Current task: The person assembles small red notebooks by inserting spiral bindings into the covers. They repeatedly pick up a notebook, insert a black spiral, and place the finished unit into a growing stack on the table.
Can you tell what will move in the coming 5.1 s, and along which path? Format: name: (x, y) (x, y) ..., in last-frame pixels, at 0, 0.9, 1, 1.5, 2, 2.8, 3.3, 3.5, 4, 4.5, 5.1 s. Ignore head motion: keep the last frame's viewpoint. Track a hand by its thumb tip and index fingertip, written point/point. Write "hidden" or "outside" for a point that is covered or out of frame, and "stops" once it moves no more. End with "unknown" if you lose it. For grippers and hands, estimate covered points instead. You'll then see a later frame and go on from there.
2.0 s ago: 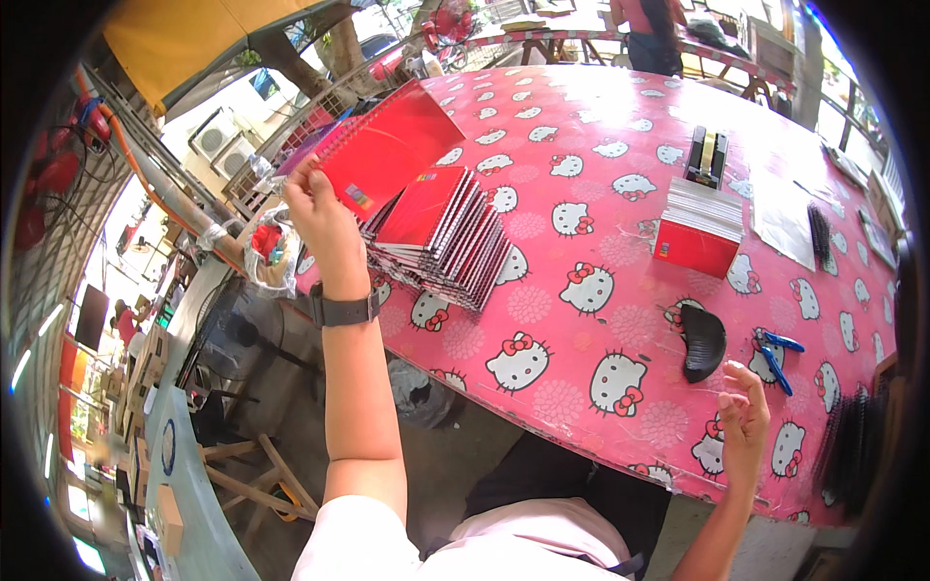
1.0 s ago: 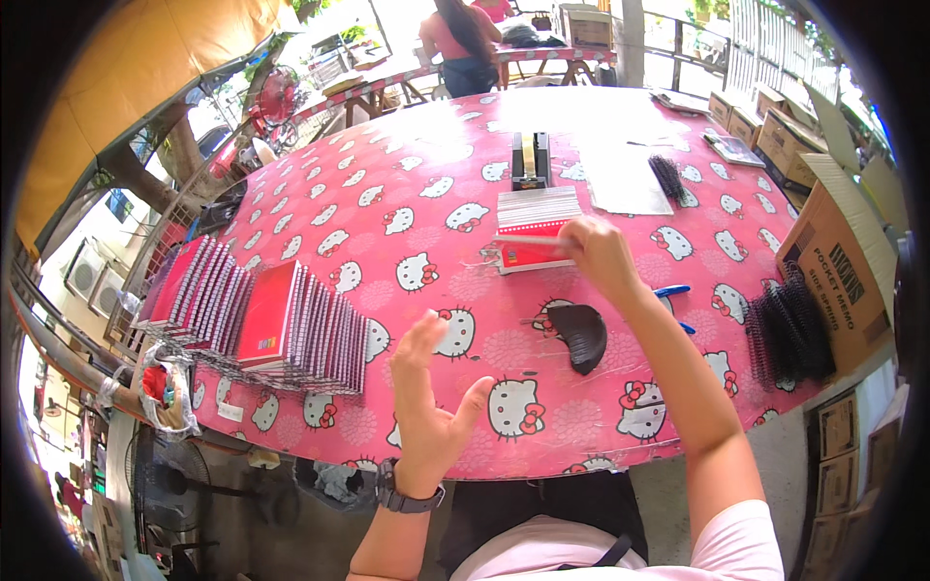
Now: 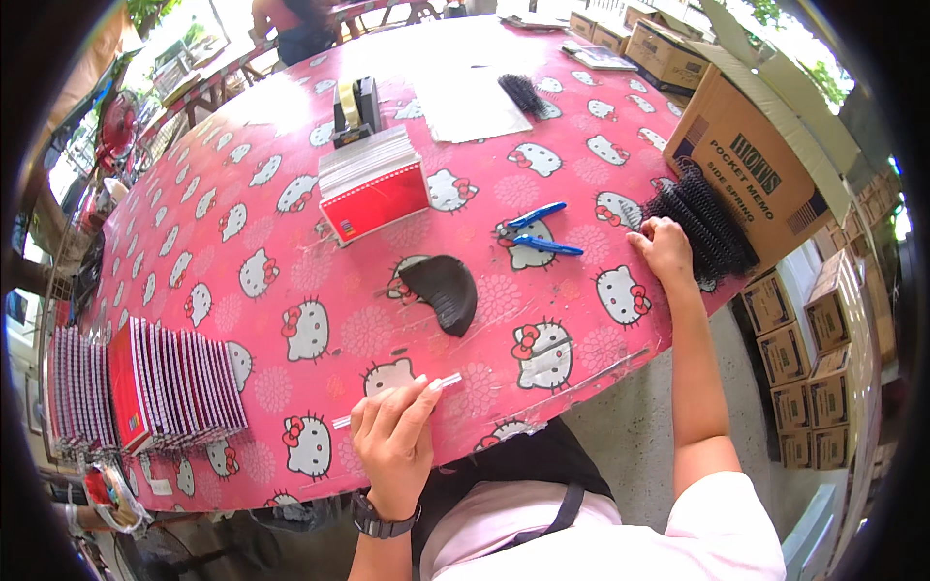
black curved rubber pad: (443, 290) (443, 290) (443, 290) (443, 290) (435, 293) (465, 409) (448, 362) (441, 358) (422, 352) (387, 391) (405, 315)
black spiral coil: hidden (505, 365) (500, 373) (510, 395) (508, 391) (553, 410) (490, 410) (471, 408) (469, 391) (458, 394) (415, 380)
left hand: (424, 403)/(433, 388) (432, 409)/(444, 383) (431, 409)/(444, 385) (472, 409)/(458, 389) (475, 410)/(458, 397) (441, 422)/(424, 410) (444, 419)/(398, 386) (440, 412)/(378, 370) (415, 411)/(370, 403) (415, 409)/(372, 401) (413, 389)/(394, 378)
right hand: (637, 236)/(647, 233) (504, 376)/(488, 364) (504, 381)/(490, 371) (491, 375)/(463, 334) (465, 332)/(423, 277) (521, 441)/(457, 413) (460, 407)/(450, 361) (449, 403)/(443, 356) (429, 380)/(429, 337) (414, 419)/(393, 376) (396, 405)/(385, 372)

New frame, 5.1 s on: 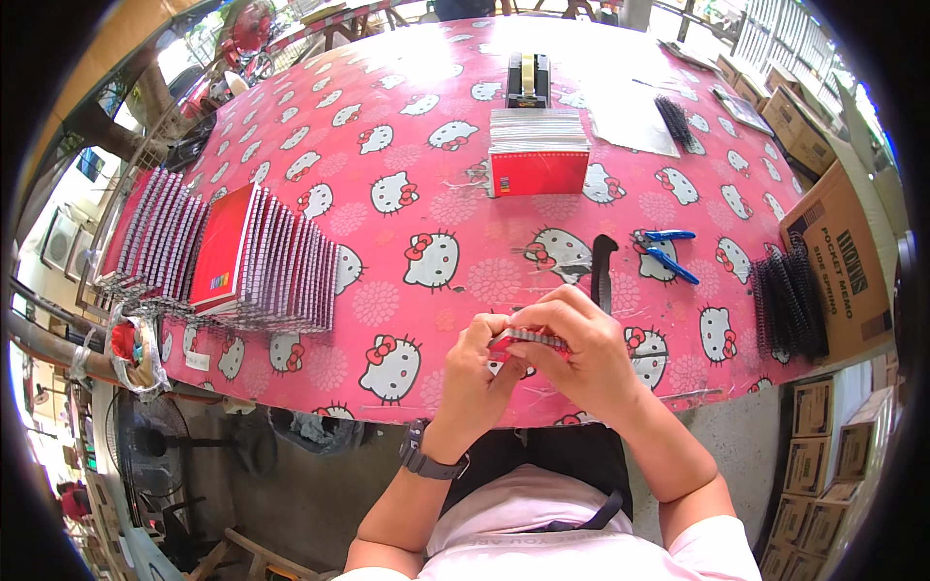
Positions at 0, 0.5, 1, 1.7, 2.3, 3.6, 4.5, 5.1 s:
red notebook: (532, 346) (532, 353) (506, 354) (240, 229) (214, 243) stops
red notebook: (539, 174) (539, 174) (539, 174) (539, 174) (533, 173) (497, 180) stops
black curved rubber pad: (602, 272) (602, 272) (602, 272) (591, 267) (621, 251) (624, 248) (622, 249) (630, 252)
left hand: (525, 347)/(514, 330) (530, 357)/(519, 340) (497, 341)/(476, 319) (277, 227)/(249, 194) (552, 173)/(557, 147) (516, 181)/(530, 148) (518, 181)/(535, 157) (520, 188)/(542, 156)
right hand: (517, 353)/(521, 318) (516, 360)/(538, 333) (535, 330)/(537, 309) (586, 299)/(600, 240) (629, 246)/(639, 226) (636, 243)/(639, 228) (635, 247)/(636, 235) (580, 192)/(584, 167)

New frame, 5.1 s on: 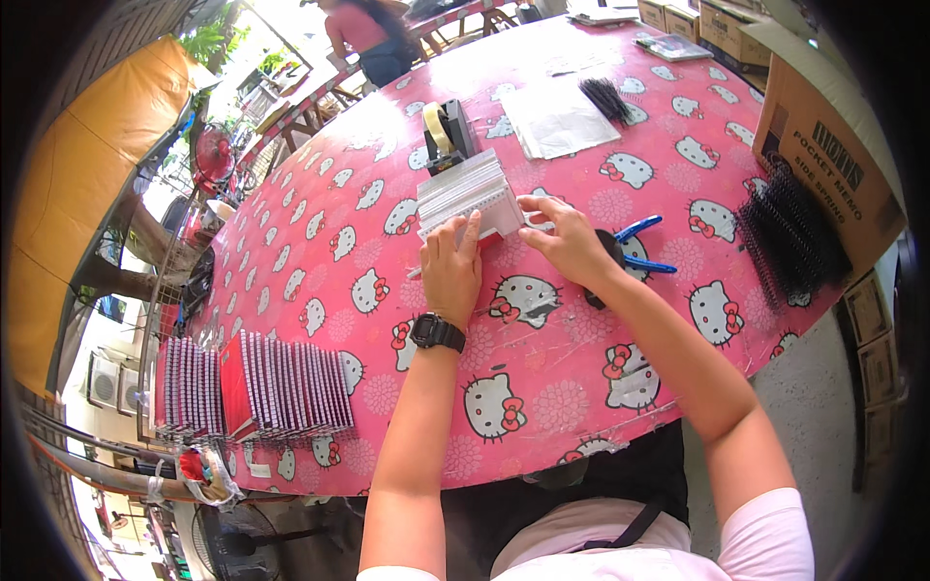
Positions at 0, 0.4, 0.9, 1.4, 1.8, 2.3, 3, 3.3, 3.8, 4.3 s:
red notebook: (453, 253) (464, 253) (461, 259) (460, 259) (441, 248) (469, 303) (479, 275) (495, 271) (491, 269) (505, 378)
stack of unbound red notebooks: (468, 196) (468, 196) (468, 196) (468, 196) (468, 196) (468, 196) (468, 196) (454, 210) (455, 211) (463, 213)
left hand: (472, 247)/(476, 211) (482, 249)/(488, 228) (481, 253)/(487, 238) (482, 256)/(484, 228) (457, 242)/(454, 227) (476, 301)/(463, 270) (450, 275)/(390, 253) (474, 270)/(430, 236) (463, 274)/(448, 246) (494, 389)/(473, 373)
right hand: (522, 232)/(520, 202) (514, 243)/(513, 203) (522, 250)/(504, 205) (509, 265)/(509, 194) (506, 263)/(504, 203) (493, 300)/(494, 279) (522, 149)/(525, 145) (485, 215)/(492, 177) (505, 184)/(524, 137) (516, 348)/(517, 340)

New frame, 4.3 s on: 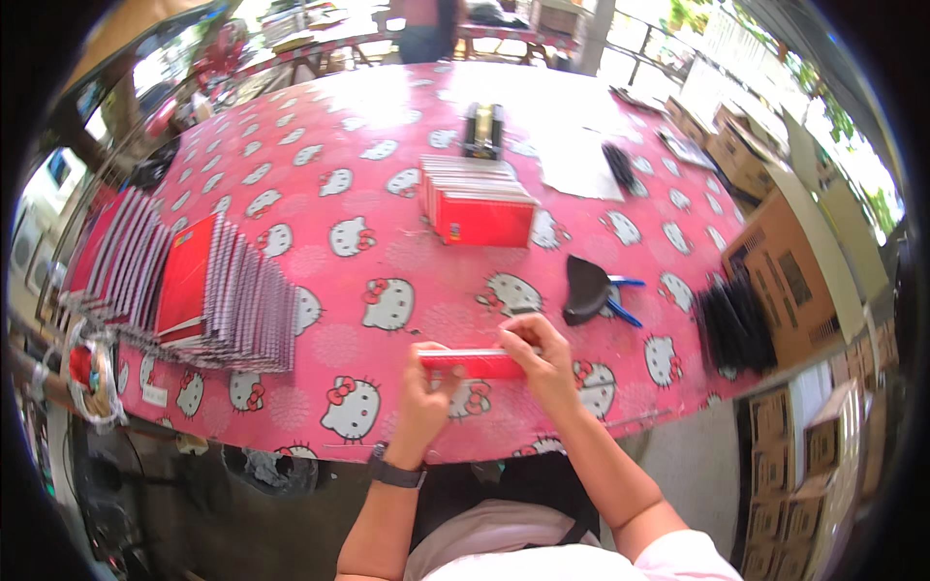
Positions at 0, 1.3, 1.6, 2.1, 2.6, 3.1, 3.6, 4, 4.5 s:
red notebook: (474, 363) (484, 370) (507, 362) (511, 362) (496, 375) (499, 372) (485, 398) (479, 397) (469, 387)
black curved rubber pad: (584, 289) (584, 289) (584, 289) (584, 289) (580, 289) (568, 292) (564, 386) (559, 398) (538, 391)
black spiral coil: hidden (657, 323) (590, 352) (581, 368) (590, 377) (601, 382) (585, 412) (582, 424) (548, 424)
left hand: (460, 371)/(443, 350) (489, 374)/(505, 358) (511, 371)/(534, 354) (517, 370)/(529, 355) (551, 384)/(546, 358) (560, 390)/(549, 370) (519, 411)/(509, 399) (513, 411)/(510, 368) (480, 395)/(448, 349)
right hand: (503, 335)/(503, 328) (643, 299)/(637, 283) (575, 364)/(569, 345) (571, 379)/(559, 359) (579, 329)/(574, 284) (576, 328)/(557, 279) (578, 402)/(549, 385) (568, 412)/(540, 392) (543, 409)/(523, 382)

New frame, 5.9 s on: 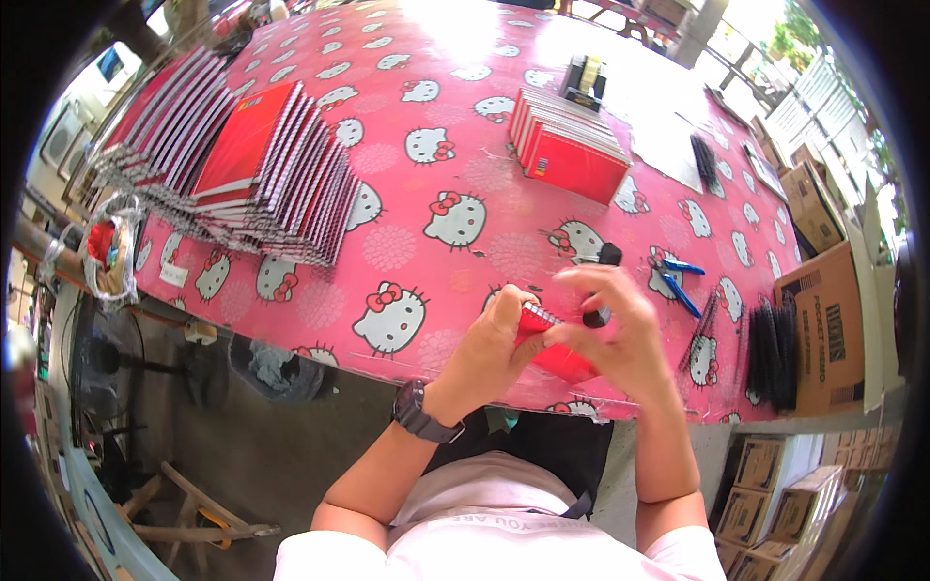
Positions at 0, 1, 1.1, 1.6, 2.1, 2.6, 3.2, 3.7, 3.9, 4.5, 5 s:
red notebook: (555, 341) (534, 341) (530, 342) (210, 103) (247, 131) stops
red notebook: (577, 168) (577, 168) (577, 168) (577, 168) (577, 168) (577, 168) (572, 159) (537, 274) (515, 302) (518, 313) (478, 330)
left hand: (547, 337)/(529, 308) (544, 341)/(514, 324) (540, 340)/(512, 321) (201, 136)/(170, 137) (267, 155)/(248, 119) (476, 141)/(478, 127) (587, 145)/(588, 136) (529, 258)/(540, 244) (513, 292)/(526, 280) (500, 310)/(518, 300) (449, 328)/(459, 273)
right hand: (553, 330)/(570, 276) (535, 335)/(532, 316) (534, 335)/(530, 315) (599, 298)/(616, 254) (605, 315)/(607, 298) (619, 290)/(619, 278) (603, 296)/(603, 288) (602, 286)/(586, 262) (556, 328)/(534, 301) (603, 266)/(598, 260) (512, 355)/(517, 325)

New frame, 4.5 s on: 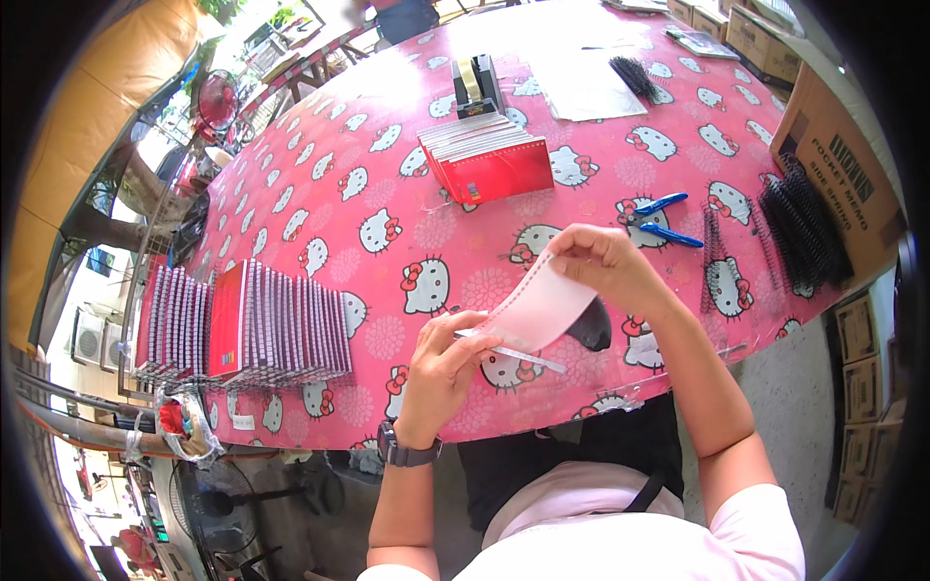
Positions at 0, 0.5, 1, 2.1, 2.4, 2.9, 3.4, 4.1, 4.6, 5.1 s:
red notebook: (506, 346) (480, 375) (481, 390) (489, 389) (491, 385) (493, 383) (494, 384) (493, 387) (496, 391) (490, 372)
black curved rubber pad: (589, 322) (589, 322) (589, 322) (589, 322) (589, 322) (589, 322) (589, 322) (589, 322) (589, 322) (569, 312)
black spiral coil: hidden hidden hidden hidden hidden (775, 220) (595, 356) (587, 353) (590, 368) (596, 373)
left hand: (486, 353)/(493, 338) (452, 386)/(426, 346) (466, 402)/(417, 384) (518, 389)/(524, 378) (516, 390)/(525, 374) (518, 386)/(527, 374) (532, 383)/(530, 369) (532, 386)/(531, 372) (545, 390)/(538, 366) (559, 394)/(553, 375)
right hand: (553, 267)/(548, 264) (514, 386)/(504, 360) (511, 395)/(510, 373) (721, 194)/(724, 186) (700, 228)/(710, 211) (745, 198)/(742, 182) (589, 368)/(576, 351) (595, 358)/(576, 349) (580, 384)/(550, 338) (594, 357)/(553, 312)

